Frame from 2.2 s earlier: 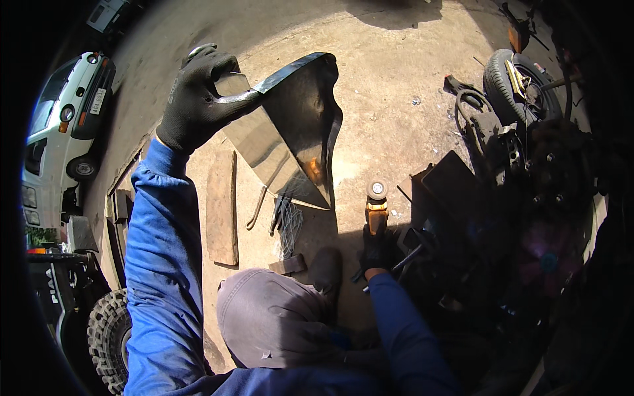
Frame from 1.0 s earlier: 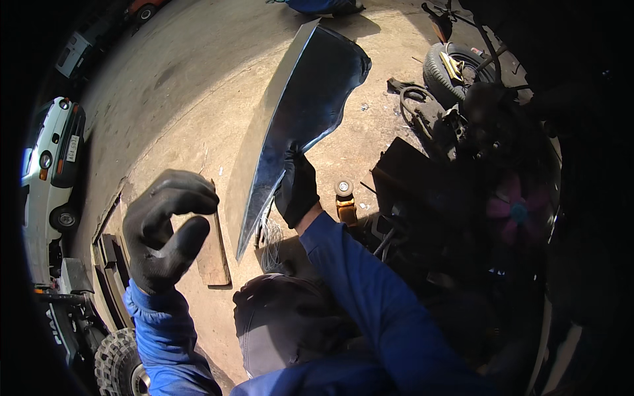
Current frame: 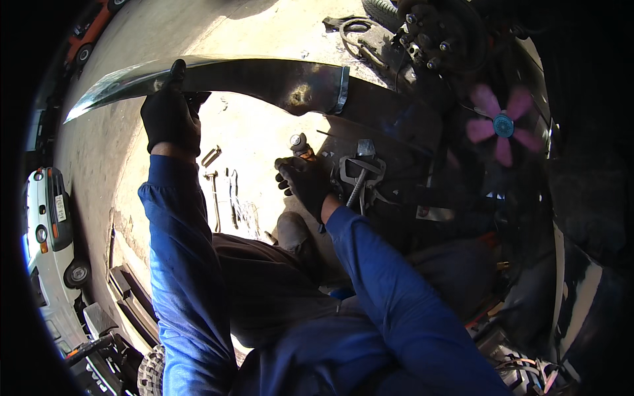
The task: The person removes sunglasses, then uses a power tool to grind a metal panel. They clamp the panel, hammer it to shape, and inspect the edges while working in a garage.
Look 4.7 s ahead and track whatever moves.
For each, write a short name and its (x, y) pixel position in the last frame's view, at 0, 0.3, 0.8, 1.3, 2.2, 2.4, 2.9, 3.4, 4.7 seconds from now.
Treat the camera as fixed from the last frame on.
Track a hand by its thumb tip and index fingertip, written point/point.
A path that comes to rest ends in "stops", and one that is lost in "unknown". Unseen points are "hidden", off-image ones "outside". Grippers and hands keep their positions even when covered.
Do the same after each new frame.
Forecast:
bent sheet metal panel: (223, 79) (239, 59) (242, 55) (271, 57) (291, 56) (286, 53) (279, 49) (223, 92) (224, 121)
steel-handled body hammer: (358, 186) (358, 186) (365, 181) (354, 154) (330, 91) (329, 89) (334, 97) (345, 91) (339, 104)
left hand: (194, 93)/(182, 62) (193, 63)/(191, 27) (185, 25)/(189, 32) outside/(221, 3) outside outside outside (173, 114)/(164, 102) (194, 174)/(194, 152)
right hand: (281, 162)/(280, 170) (358, 192)/(364, 192) (357, 206)/(362, 202) (383, 191)/(380, 184) (368, 134)/(365, 115) (366, 134)/(364, 115) (365, 140)/(365, 123) (381, 139)/(379, 112) (359, 154)/(368, 120)

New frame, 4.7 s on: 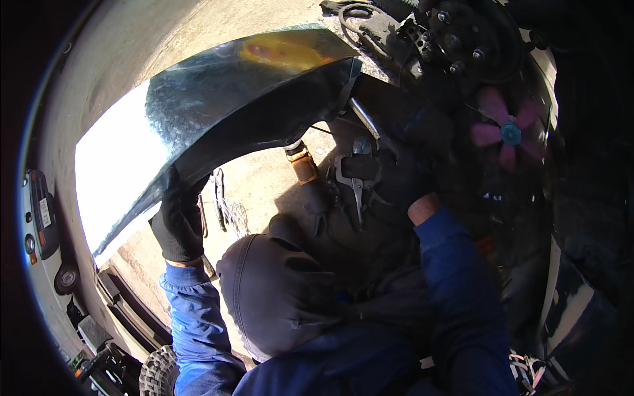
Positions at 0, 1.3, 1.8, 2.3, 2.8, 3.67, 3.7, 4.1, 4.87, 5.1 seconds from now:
bent sheet metal panel: (208, 124) (220, 128) (223, 129) (225, 129) (209, 119) (238, 59) (240, 57) (245, 50) (239, 53) (227, 89)
steel-handled body hammer: (366, 120) (353, 112) (355, 117) (355, 117) (385, 112) (363, 118) (365, 116) (360, 110) (369, 108) (408, 116)
left hand: (176, 191)/(175, 164) (191, 209)/(201, 195) (196, 210)/(204, 196) (204, 215)/(203, 202) (168, 176)/(155, 154) (162, 69)/(179, 29) (161, 67)/(176, 28) (173, 49)/(185, 12) (164, 54)/(174, 26) (144, 99)/(152, 87)
right hand: (366, 162)/(378, 124) (366, 146)/(365, 120) (370, 144)/(368, 123) (369, 155)/(371, 128) (397, 152)/(396, 126) (379, 150)/(380, 129) (377, 149)/(379, 126) (376, 141)/(371, 111) (387, 135)/(382, 111) (418, 146)/(422, 123)

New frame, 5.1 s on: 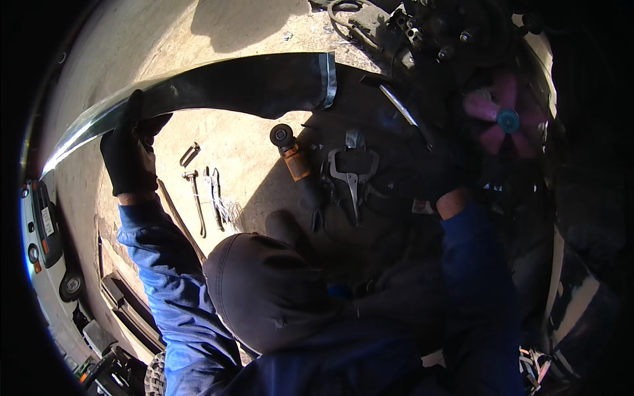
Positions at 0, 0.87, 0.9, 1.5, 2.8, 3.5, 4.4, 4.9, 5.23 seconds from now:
bent sheet metal panel: (213, 89) (247, 111) (246, 111) (240, 90) (255, 59) (259, 61) (240, 114) (264, 136) (269, 139)
steel-handled body hammer: (398, 106) (411, 118) (411, 118) (406, 108) (354, 99) (358, 104) (382, 188) (388, 200) (388, 200)
left hand: (132, 104)/(140, 93) (176, 154)/(167, 145) (177, 153)/(169, 144) (172, 107)/(162, 92) (156, 21)/(166, 22) (164, 14)/(174, 20) (179, 152)/(171, 142) (207, 188)/(218, 179) (220, 199)/(228, 192)
right hand: (410, 136)/(413, 113) (421, 144)/(425, 124) (421, 144)/(425, 124) (408, 140)/(407, 132) (381, 125)/(369, 92) (385, 138)/(378, 110) (394, 208)/(397, 186) (341, 201)/(346, 173) (304, 196)/(322, 163)

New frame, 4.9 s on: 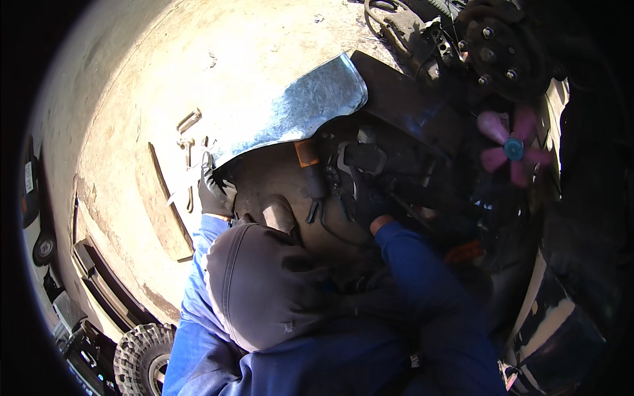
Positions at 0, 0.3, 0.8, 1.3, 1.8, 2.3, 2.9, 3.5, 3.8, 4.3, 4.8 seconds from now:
bent sheet metal panel: (277, 114) (281, 118) (281, 118) (281, 119) (281, 121) (282, 112) (232, 112) (179, 162) (174, 208) (211, 231) (417, 277)
left hand: (207, 159)/(220, 151) (220, 173)/(227, 166) (230, 186)/(244, 178) (234, 187)/(251, 180) (234, 187)/(239, 174) (221, 167)/(221, 178) (182, 140)/(183, 120) (88, 171)/(88, 154) (65, 175)/(69, 152) unknown
right hand: (344, 194)/(353, 167) (307, 183)/(331, 153) (307, 180)/(321, 160) (309, 193)/(329, 162) (315, 153)/(327, 134) (309, 118)/(301, 117) (246, 135)/(245, 118) (345, 174)/(377, 112) (367, 218)/(361, 170) (478, 240)/(463, 196) (594, 221)/(619, 184)

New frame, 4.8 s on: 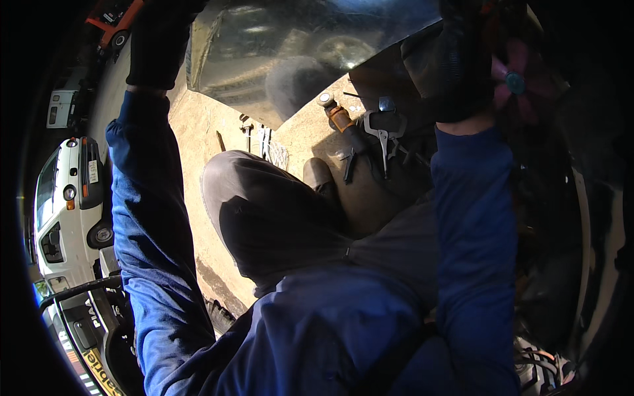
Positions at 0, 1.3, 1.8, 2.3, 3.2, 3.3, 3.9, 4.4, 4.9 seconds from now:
bent sheet metal panel: (297, 49) (471, 111) (469, 87) (449, 76) (449, 84) (429, 81) (369, 117) (375, 133) (383, 135)
curved steel dolly: hidden (296, 195) (265, 168) (213, 120) (373, 51) (329, 47) (269, 118) (270, 134) (142, 157)
left hand: outside (295, 204)/(288, 200) (292, 195)/(285, 194) (228, 134)/(217, 122) (366, 99)/(340, 14) (339, 93)/(311, 17) (251, 111)/(274, 101) (253, 124)/(264, 113) (112, 172)/(109, 149)
right hand: outside (562, 101)/(561, 89) (530, 116)/(526, 103) (504, 88)/(494, 71) (460, 82)/(457, 65) (451, 79)/(447, 63) (407, 103)/(406, 91) (420, 113)/(421, 88) (421, 116)/(422, 98)

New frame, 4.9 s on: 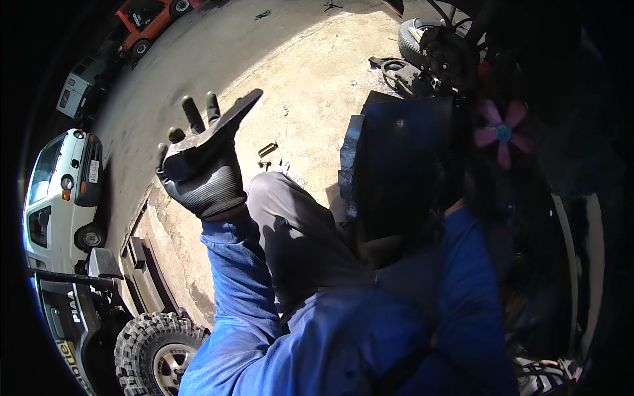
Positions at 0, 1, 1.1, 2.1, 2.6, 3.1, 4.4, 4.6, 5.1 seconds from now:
bent sheet metal panel: (398, 173) (405, 172) (401, 168) (403, 168) (384, 176) (370, 174) (332, 192) (324, 179) (339, 165)
steel-handled body hammer: hidden hidden hidden hidden hidden hidden (407, 205) (414, 207) (467, 168)
curved steel dolly: (206, 145) (322, 169) (326, 167) (333, 146) (316, 153) (296, 144) hidden hidden hidden
left hand: (167, 149)/(176, 124) (289, 160)/(315, 148) (290, 158)/(332, 152) (320, 164)/(328, 147) (312, 178)/(310, 148) (311, 195)/(298, 160) (251, 195)/(258, 190) (266, 204)/(263, 190) (278, 193)/(282, 183)
right hand: (430, 158)/(431, 143) (438, 153)/(436, 144) (438, 152)/(435, 143) (440, 149)/(439, 142) (421, 152)/(421, 142) (403, 158)/(403, 146) (421, 208)/(424, 202) (414, 210)/(419, 203) (457, 168)/(464, 160)

